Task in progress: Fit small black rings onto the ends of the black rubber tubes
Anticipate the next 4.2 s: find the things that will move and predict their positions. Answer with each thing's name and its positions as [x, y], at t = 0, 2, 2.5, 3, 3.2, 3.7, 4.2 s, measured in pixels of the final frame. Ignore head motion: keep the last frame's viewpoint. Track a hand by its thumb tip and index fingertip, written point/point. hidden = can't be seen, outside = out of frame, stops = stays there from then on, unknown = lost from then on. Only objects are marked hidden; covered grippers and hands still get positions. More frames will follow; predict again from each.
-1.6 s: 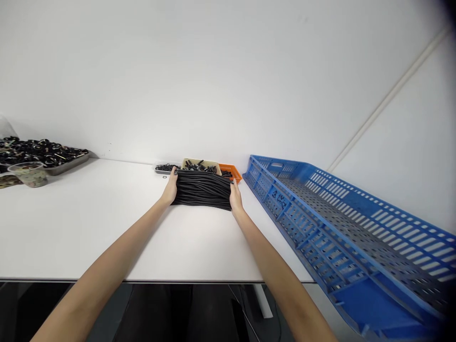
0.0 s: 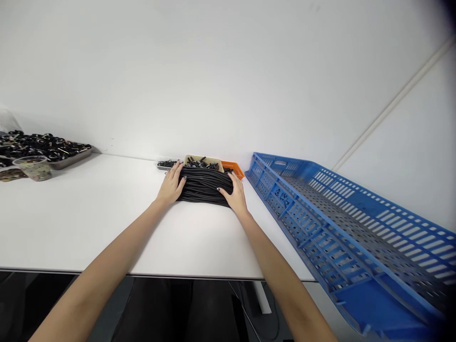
left hand: [185, 177]/[184, 163] [155, 168]/[155, 163] [155, 169]/[157, 166] [156, 170]/[159, 167] stops
right hand: [220, 187]/[227, 172] [254, 184]/[254, 181] [251, 184]/[250, 182] [239, 185]/[237, 181] [236, 185]/[233, 182] [239, 185]/[236, 182] [240, 184]/[237, 181]

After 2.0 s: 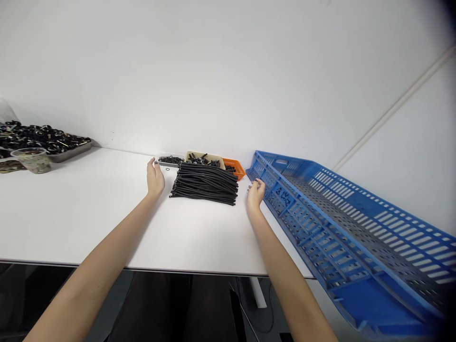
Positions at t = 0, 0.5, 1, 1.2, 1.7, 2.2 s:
left hand: [156, 163]/[156, 158] [156, 165]/[158, 161] [157, 165]/[160, 162] stops
right hand: [255, 182]/[255, 179] [252, 182]/[251, 179] [240, 182]/[239, 178] [237, 182]/[234, 179] [241, 182]/[238, 179] [241, 182]/[238, 179]

